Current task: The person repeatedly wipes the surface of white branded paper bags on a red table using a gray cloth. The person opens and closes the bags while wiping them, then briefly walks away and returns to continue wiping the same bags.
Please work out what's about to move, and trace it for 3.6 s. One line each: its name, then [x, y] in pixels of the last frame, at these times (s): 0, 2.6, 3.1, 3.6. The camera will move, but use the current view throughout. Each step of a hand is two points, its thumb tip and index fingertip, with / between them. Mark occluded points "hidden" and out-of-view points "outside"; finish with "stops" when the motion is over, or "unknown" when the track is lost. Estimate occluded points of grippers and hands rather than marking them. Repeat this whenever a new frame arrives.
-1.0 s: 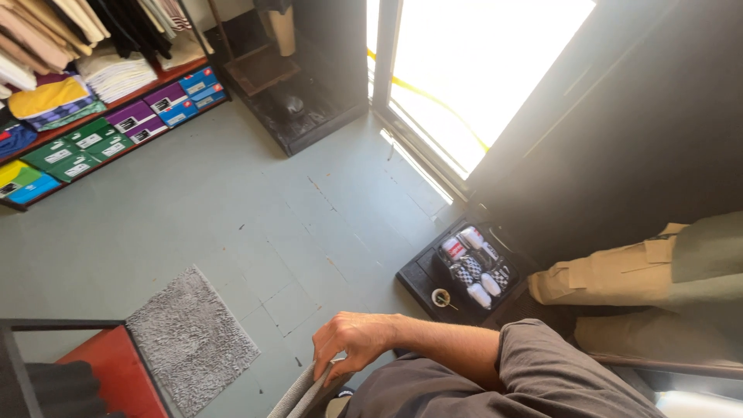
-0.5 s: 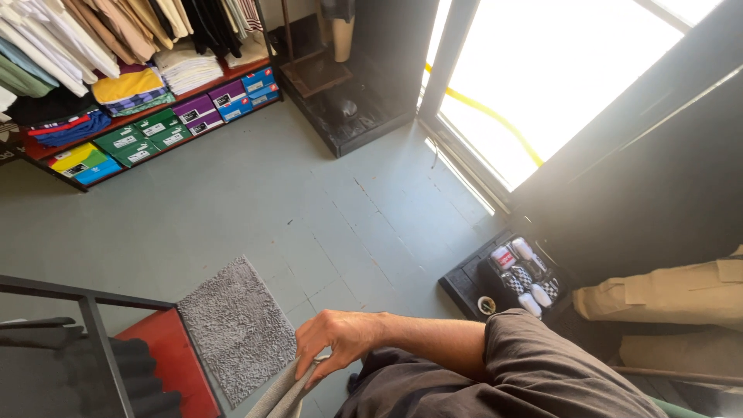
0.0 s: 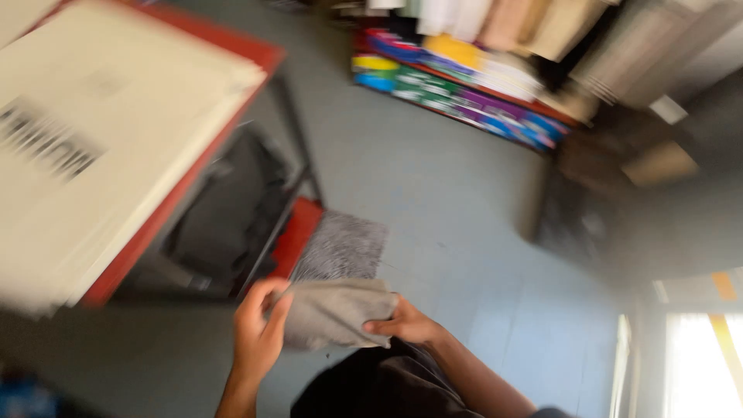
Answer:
gray cloth: [337, 313] [246, 51] [203, 48] [137, 43]
white Monkey Store bag: [87, 145] outside outside outside
left hand: [280, 299]/[280, 288] outside outside outside
right hand: [364, 329]/[350, 302] [150, 11]/[126, 14] unknown

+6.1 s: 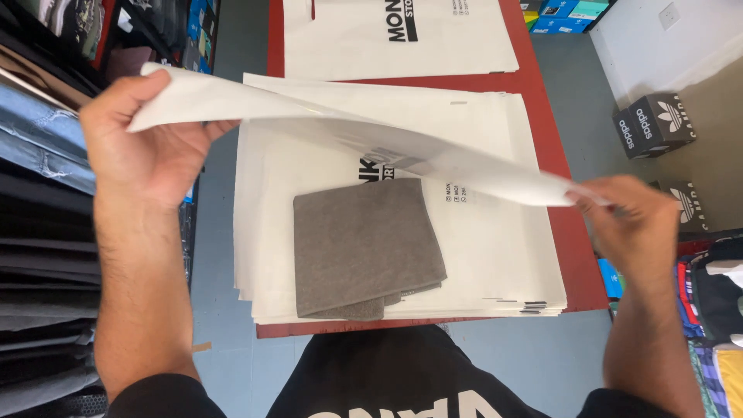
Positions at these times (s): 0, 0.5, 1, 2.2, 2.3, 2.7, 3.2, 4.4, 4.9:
gray cloth: [366, 247] [366, 247] [366, 247] [366, 247] [366, 247] [366, 247] [440, 210] [622, 107] [654, 239]
white Monkey Store bag: [377, 137] [414, 36] outside [400, 7] [401, 4] [394, 20] stops
left hand: [163, 79]/[184, 82] outside outside [294, 64]/[289, 58] [292, 63]/[287, 56] [279, 123]/[271, 103] [354, 255]/[330, 210] [370, 263]/[348, 212] [269, 259]/[248, 272]

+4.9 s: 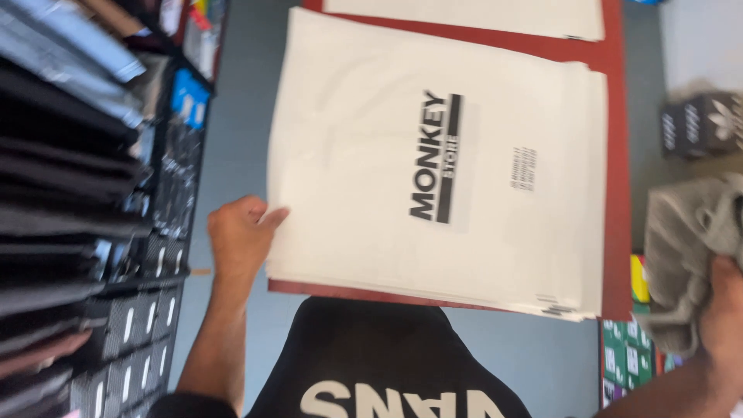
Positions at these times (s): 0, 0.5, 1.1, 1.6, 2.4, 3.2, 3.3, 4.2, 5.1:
gray cloth: [692, 258] [530, 230] [391, 207] [385, 246] [385, 246] [385, 246] [385, 246] [385, 246] [314, 84]
white Monkey Store bag: [439, 163] [448, 160] [498, 140] [419, 137] outside outside outside stops
left hand: [285, 212]/[262, 222] [288, 188]/[279, 201] [421, 20]/[436, 6] [252, 139]/[279, 118] outside outside outside outside [387, 228]/[359, 151]

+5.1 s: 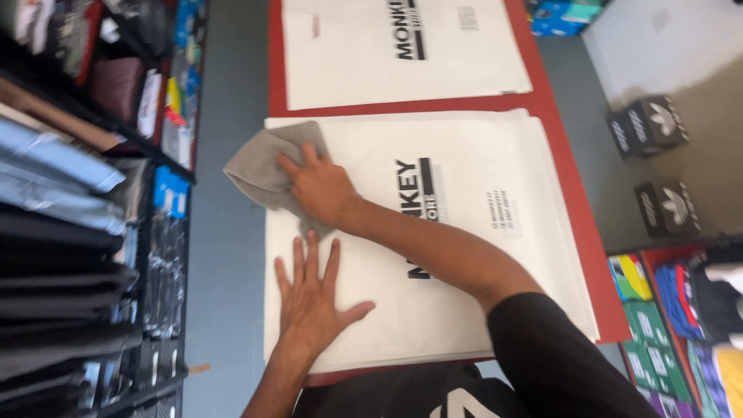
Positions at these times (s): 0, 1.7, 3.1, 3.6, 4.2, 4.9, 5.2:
gray cloth: [282, 172] [709, 305] [402, 298] stops
white Monkey Store bag: [420, 226] [420, 226] [408, 194] [404, 165] [415, 82] [399, 25] [403, 27]
left hand: [372, 303]/[331, 238] [314, 372]/[331, 349] [283, 299]/[290, 282] [277, 234]/[269, 218] [316, 96]/[310, 73] [304, 92]/[285, 70] [305, 92]/[287, 70]
right hand: [298, 178]/[281, 153] outside [568, 263]/[541, 257] [547, 221]/[538, 204] [559, 107]/[554, 95] [524, 76]/[529, 75] [525, 83]/[533, 73]

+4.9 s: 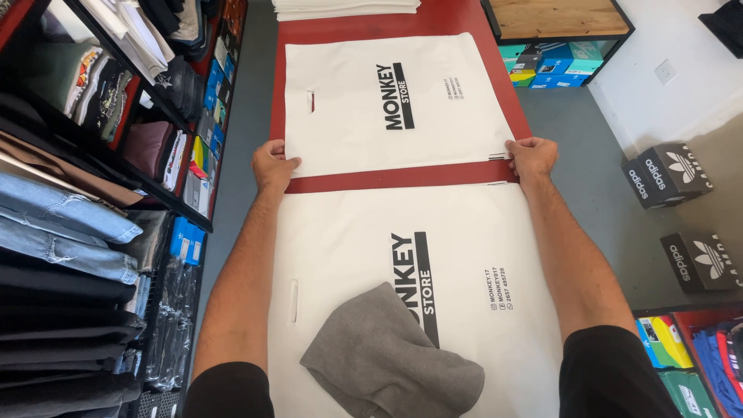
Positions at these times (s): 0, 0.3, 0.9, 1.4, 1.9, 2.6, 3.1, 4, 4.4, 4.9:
gray cloth: [389, 358] [389, 358] [389, 358] [380, 244] [366, 195] [519, 287] [484, 307] [485, 309] [488, 313] [511, 328]
white Monkey Store bag: [412, 296] [412, 296] [412, 296] [412, 296] [412, 296] [412, 296] [412, 296] [392, 295] stops
left hand: [299, 163]/[283, 144] [300, 164]/[284, 145] [289, 193]/[286, 172] [333, 363]/[318, 318] [337, 363]/[328, 319] [267, 341]/[248, 333] [274, 339]/[251, 335] [250, 335]/[245, 337] [250, 332]/[252, 353] [278, 360]/[281, 345]
right hand: [510, 145]/[514, 145] [513, 150]/[521, 141] [456, 219]/[455, 179] [385, 266]/[363, 241] [381, 229]/[360, 196] [535, 314]/[524, 286] [502, 330]/[489, 310] [507, 334]/[495, 315] [511, 339]/[500, 320] [527, 355]/[520, 336]

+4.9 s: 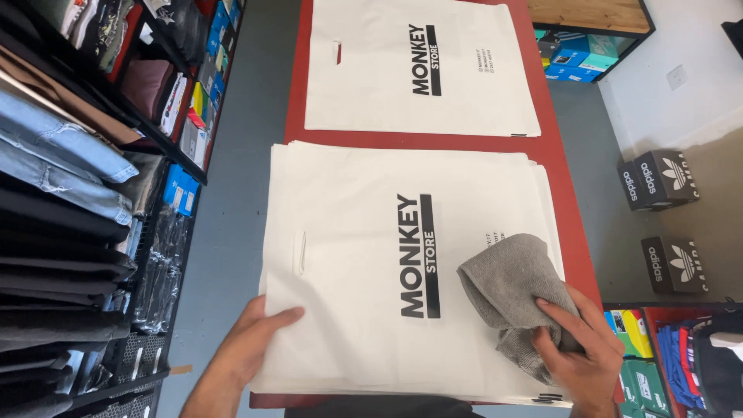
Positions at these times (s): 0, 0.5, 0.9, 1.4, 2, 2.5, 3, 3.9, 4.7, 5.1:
gray cloth: [520, 300] [363, 354] [410, 302] [410, 302] [410, 302] [410, 302] [410, 302] [410, 302] [292, 231] [535, 169]
white Monkey Store bag: [412, 260] [432, 186] [404, 130] [427, 169] [425, 86] [422, 67] [423, 66] [410, 79] stops
left hand: [301, 305]/[301, 293] [406, 148]/[412, 121] [337, 119]/[354, 75] [303, 210]/[296, 185] [323, 116]/[312, 98] [323, 111]/[299, 94] [334, 132]/[307, 96] [303, 185]/[300, 160] [357, 353]/[337, 304] [361, 343]/[340, 282]
right hand: [544, 321]/[543, 303] [408, 384]/[392, 382] [460, 316]/[452, 272] [538, 255]/[531, 262] [542, 139]/[544, 145] [536, 128]/[540, 132] [535, 127]/[541, 124] [514, 213]/[520, 176] [314, 253]/[295, 228] [550, 203]/[545, 182]

